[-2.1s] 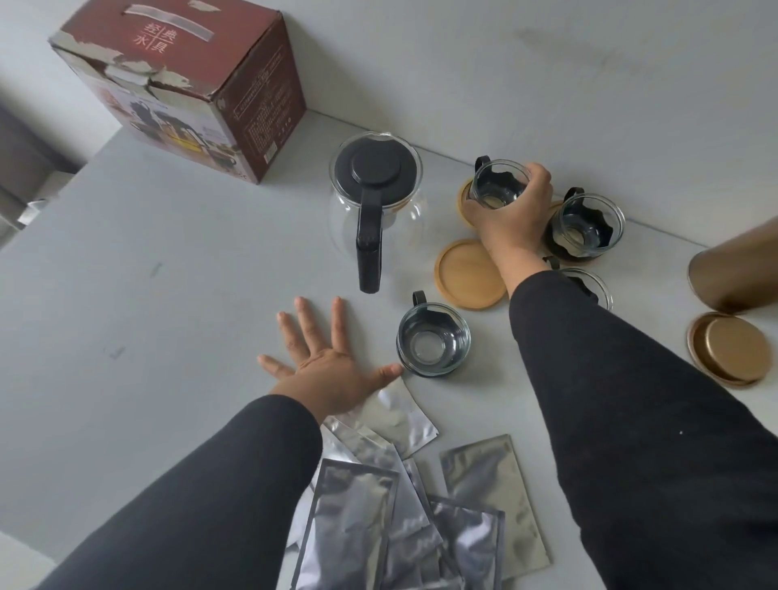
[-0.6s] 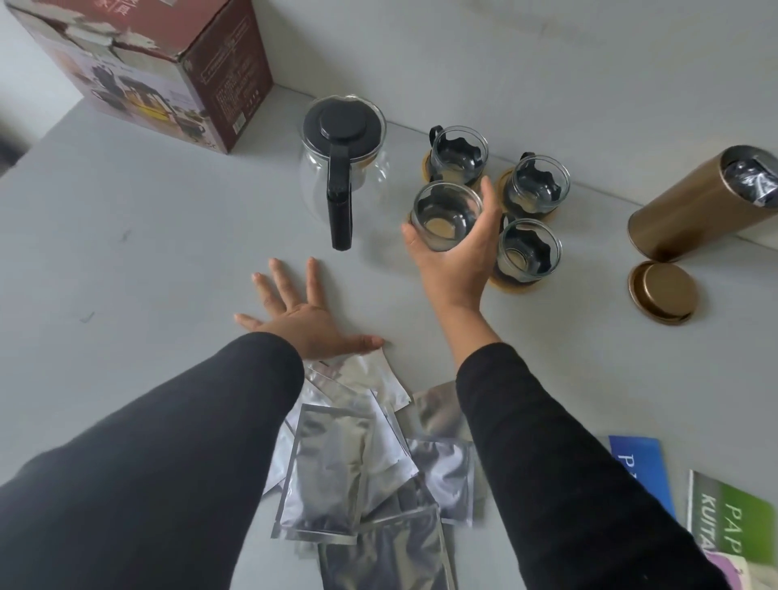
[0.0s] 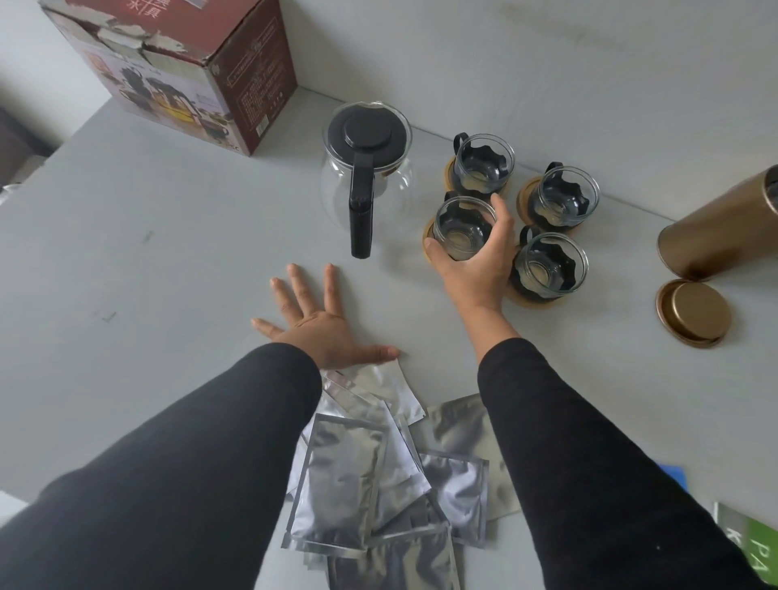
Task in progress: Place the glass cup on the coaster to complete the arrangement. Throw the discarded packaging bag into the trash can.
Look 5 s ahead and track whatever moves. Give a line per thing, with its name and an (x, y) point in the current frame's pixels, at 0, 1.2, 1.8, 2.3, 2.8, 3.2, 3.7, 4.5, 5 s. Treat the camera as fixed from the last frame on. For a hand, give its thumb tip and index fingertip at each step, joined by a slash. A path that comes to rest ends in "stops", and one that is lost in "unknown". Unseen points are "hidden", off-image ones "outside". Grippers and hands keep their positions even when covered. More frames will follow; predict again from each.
bunch of silver foil bags: (383, 468) (383, 468) (373, 462) (384, 455) (386, 453) (380, 448) (380, 433) (468, 493) outside
left hand: (407, 354)/(332, 269) (365, 362)/(334, 286) (334, 486)/(276, 373) (348, 483)/(316, 420) (353, 490)/(334, 435) (340, 473)/(323, 429) (332, 465)/(312, 434) outside/(413, 541) outside
right hand: (428, 240)/(490, 200) (458, 406)/(513, 378) (365, 495)/(470, 433) (375, 486)/(472, 441) (361, 487)/(434, 464) (349, 477)/(417, 448) (343, 469)/(417, 436) (446, 588)/(479, 573) outside

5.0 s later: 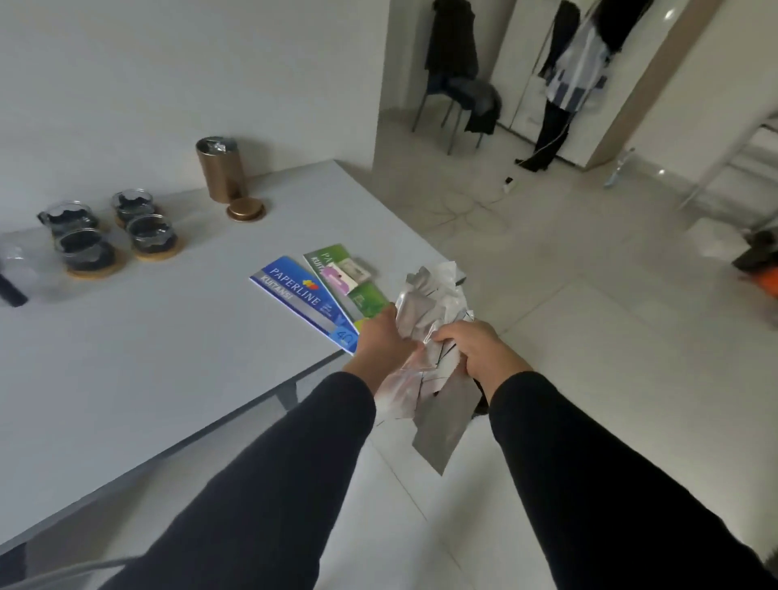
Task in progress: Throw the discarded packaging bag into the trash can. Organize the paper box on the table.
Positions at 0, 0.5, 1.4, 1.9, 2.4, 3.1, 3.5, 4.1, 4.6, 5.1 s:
bunch of silver foil bags: (428, 353) (499, 358) (467, 367) (457, 392) (457, 392) hidden hidden hidden hidden hidden
blue and green receipt books with small packet: (326, 290) (326, 290) (326, 290) (326, 290) (326, 290) (326, 290) (334, 300) (323, 310) (307, 317) (302, 301)
left hand: (420, 339)/(399, 319) (505, 349)/(493, 332) (469, 326)/(460, 324) (467, 345)/(467, 338) (490, 258)/(483, 251) (330, 287)/(318, 287) (321, 269)/(324, 281) (306, 292)/(309, 303) (288, 298)/(270, 312) (274, 275)/(261, 283)
right hand: (428, 343)/(436, 337) (514, 353)/(520, 354) (490, 335)/(494, 334) (494, 348)/(492, 345) (510, 243)/(505, 246) (382, 256)/(383, 266) (343, 261)/(353, 266) (319, 282)/(328, 286) (282, 290)/(287, 288) (283, 269)/(294, 272)

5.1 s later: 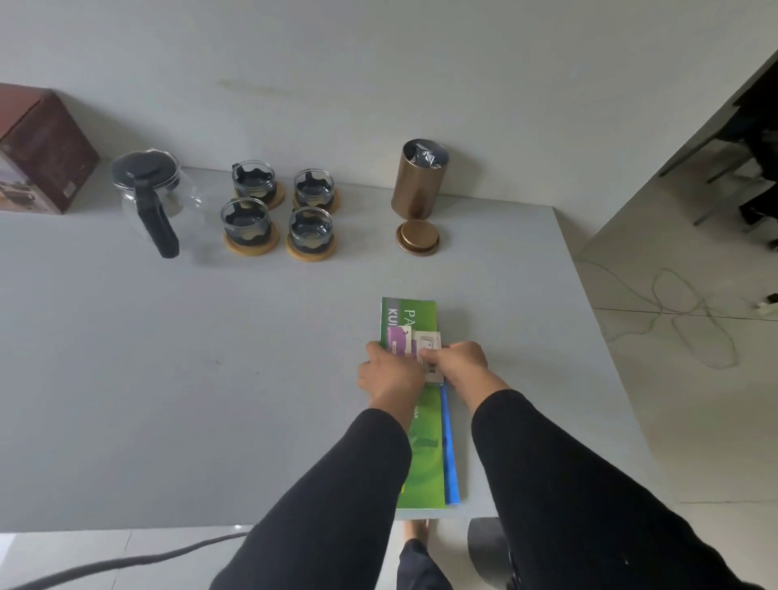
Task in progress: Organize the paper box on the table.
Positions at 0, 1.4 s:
blue and green receipt books with small packet: (417, 399) (486, 252)
left hand: (403, 355)/(384, 351) (469, 226)/(450, 211)
right hand: (416, 352)/(429, 357) (495, 218)/(487, 215)

